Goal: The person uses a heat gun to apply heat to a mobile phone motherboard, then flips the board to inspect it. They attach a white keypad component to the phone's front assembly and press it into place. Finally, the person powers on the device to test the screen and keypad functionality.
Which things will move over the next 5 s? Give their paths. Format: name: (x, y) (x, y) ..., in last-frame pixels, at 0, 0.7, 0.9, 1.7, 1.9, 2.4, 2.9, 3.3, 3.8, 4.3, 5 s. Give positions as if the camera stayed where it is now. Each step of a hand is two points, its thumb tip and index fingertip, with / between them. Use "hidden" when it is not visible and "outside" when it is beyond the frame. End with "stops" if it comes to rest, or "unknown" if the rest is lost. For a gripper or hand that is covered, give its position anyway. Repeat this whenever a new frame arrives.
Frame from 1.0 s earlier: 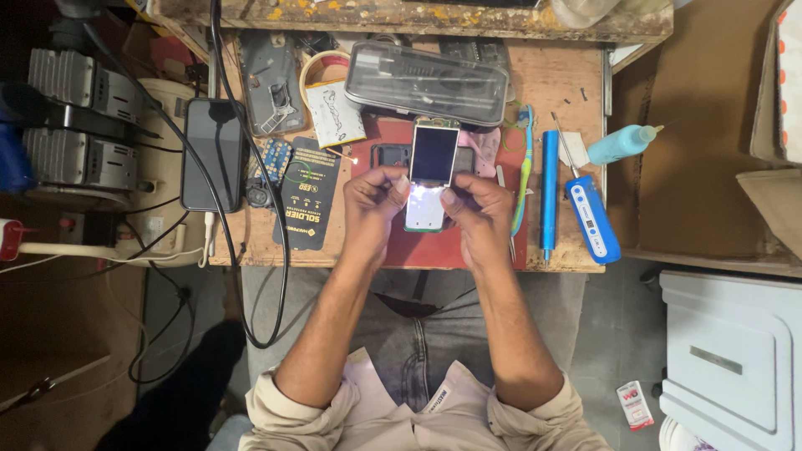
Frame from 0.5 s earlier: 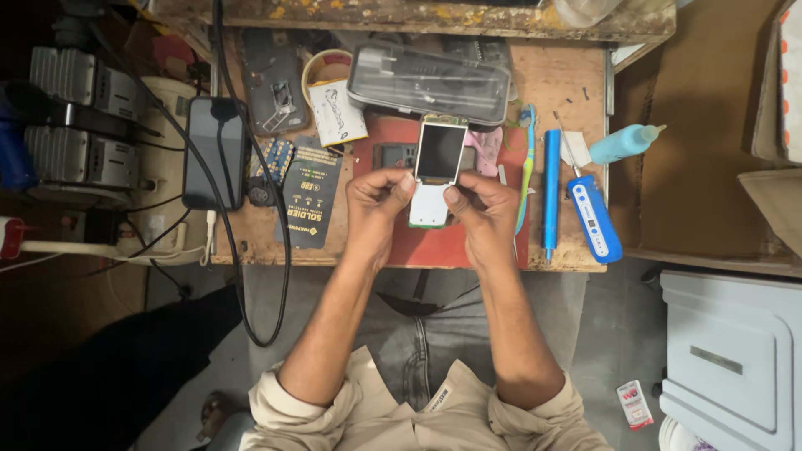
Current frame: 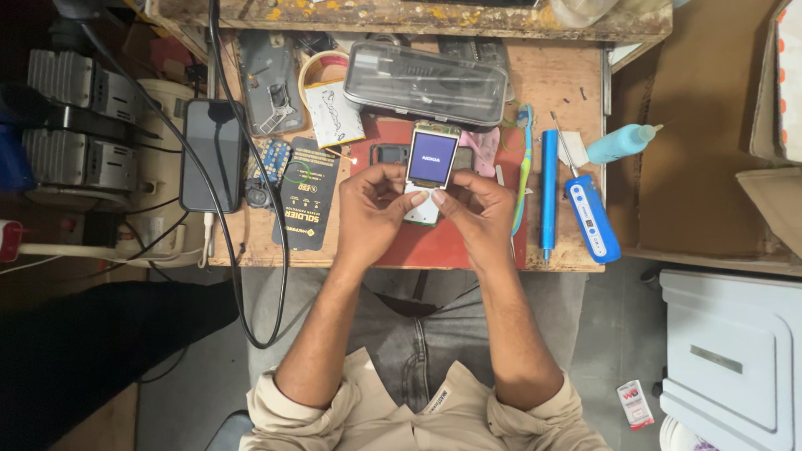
phone motherboard with attached screen: (429, 174) (430, 189) (426, 193) (433, 210) (429, 210) (431, 212) (416, 192) (415, 192) (416, 202) (434, 212) (400, 186)
left hand: (422, 194)/(416, 176) (417, 200)/(409, 185) (414, 197)/(412, 179) (412, 212)/(424, 197) (405, 213)/(417, 198) (405, 221)/(416, 206) (400, 201)/(397, 187) (406, 202)/(398, 189) (403, 214)/(400, 202) (417, 225)/(409, 212) (390, 201)/(382, 188)
right hand: (436, 195)/(440, 176) (456, 205)/(449, 182) (452, 196)/(454, 175) (430, 211)/(439, 196) (426, 213)/(432, 196) (433, 219)/(434, 200) (419, 269)/(469, 142) (420, 280)/(419, 194) (472, 220)/(485, 177) (447, 230)/(478, 160) (438, 319)/(386, 260)

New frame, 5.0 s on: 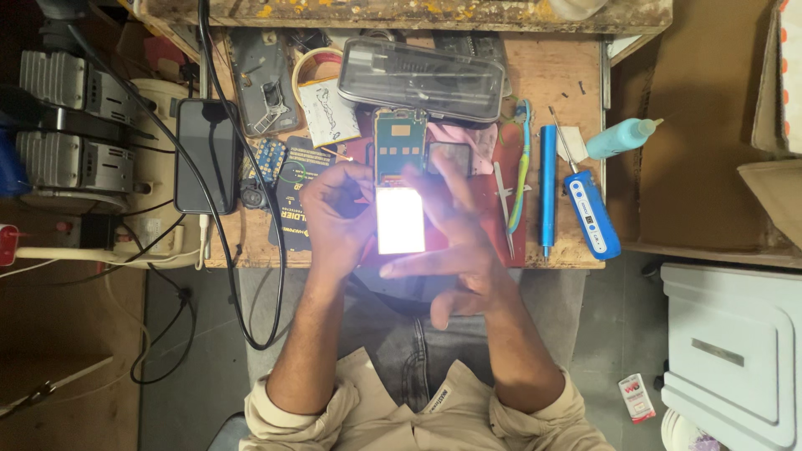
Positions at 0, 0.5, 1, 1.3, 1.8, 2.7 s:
phone motherboard with attached screen: (400, 180) (406, 184) (434, 198) (432, 199) (416, 185) (406, 198)
left hand: (389, 196)/(381, 183) (392, 195)/(386, 185) (427, 218)/(417, 203) (425, 221)/(417, 206) (415, 206)/(400, 191) (220, 166)/(137, 158)
right hand: (436, 315)/(385, 255) (400, 261)/(417, 190) (457, 184)/(482, 130) (451, 187)/(469, 140) (422, 209)/(421, 181) (419, 217)/(421, 191)

